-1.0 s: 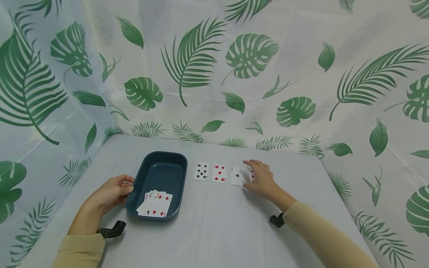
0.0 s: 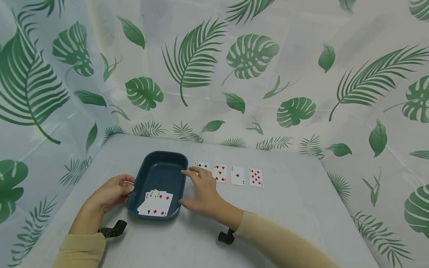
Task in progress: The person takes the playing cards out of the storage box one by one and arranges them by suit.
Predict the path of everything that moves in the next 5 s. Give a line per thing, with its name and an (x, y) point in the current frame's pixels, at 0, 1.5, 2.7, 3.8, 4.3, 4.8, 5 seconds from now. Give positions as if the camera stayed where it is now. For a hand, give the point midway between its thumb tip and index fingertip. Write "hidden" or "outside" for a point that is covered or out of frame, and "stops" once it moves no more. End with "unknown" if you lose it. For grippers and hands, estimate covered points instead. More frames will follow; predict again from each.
four of diamonds card: (160, 205) (155, 204) (153, 194) (184, 189) (209, 190) (233, 192) (241, 194)
right hand: (188, 185) (160, 201) (153, 192) (185, 189) (211, 189) (236, 191) (243, 192)

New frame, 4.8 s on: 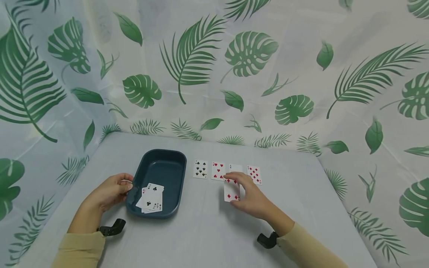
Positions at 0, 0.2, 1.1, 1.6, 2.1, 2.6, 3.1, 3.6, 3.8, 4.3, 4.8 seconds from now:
four of diamonds card: (232, 190) (240, 192) (258, 197) stops
right hand: (235, 188) (242, 190) (262, 194) (262, 194) (258, 191) (245, 186) (225, 181) (194, 180) (181, 183) (160, 188) (153, 191)

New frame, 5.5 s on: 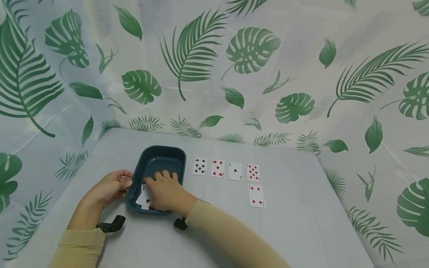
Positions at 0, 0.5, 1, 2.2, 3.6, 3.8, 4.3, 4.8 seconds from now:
two of clubs card: (149, 195) (149, 195) (148, 197) (147, 190) (162, 185) (170, 187) (194, 189) (218, 192)
right hand: (154, 192) (156, 191) (154, 192) (153, 188) (171, 184) (179, 186) (203, 188) (228, 192)

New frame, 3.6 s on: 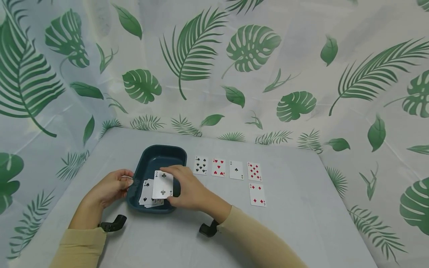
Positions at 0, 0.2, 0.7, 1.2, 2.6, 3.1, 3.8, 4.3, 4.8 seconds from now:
two of clubs card: (163, 185) (171, 186) (195, 188) (219, 191) (238, 193) stops
right hand: (172, 183) (179, 185) (204, 188) (228, 191) (246, 191) (229, 186) (189, 184) (165, 185) (154, 187)

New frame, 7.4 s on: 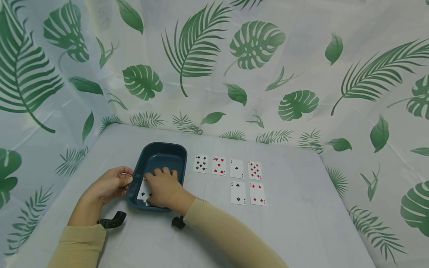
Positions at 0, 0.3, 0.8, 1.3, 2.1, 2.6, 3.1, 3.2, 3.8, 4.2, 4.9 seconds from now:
four of spades card: (146, 189) (146, 188) (145, 182) (145, 182) (155, 183) (174, 183) (189, 183) (192, 183) (199, 186) stops
right hand: (154, 187) (153, 187) (152, 181) (151, 180) (163, 183) (181, 183) (198, 183) (200, 183) (207, 185) stops

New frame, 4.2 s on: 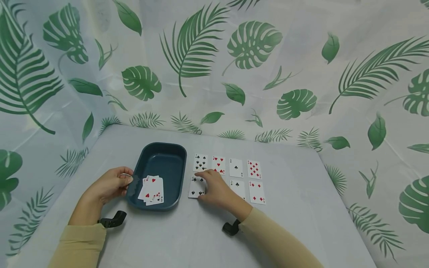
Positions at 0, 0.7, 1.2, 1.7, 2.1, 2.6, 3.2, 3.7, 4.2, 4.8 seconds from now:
two of hearts card: (151, 188) (151, 188) (151, 188) (151, 188) (151, 188) (151, 188) (148, 189) (147, 189) (147, 185) (145, 180)
right hand: (204, 185) (204, 184) (197, 181) (181, 180) (164, 182) (155, 182) (155, 185) (156, 187) (155, 184) (153, 180)

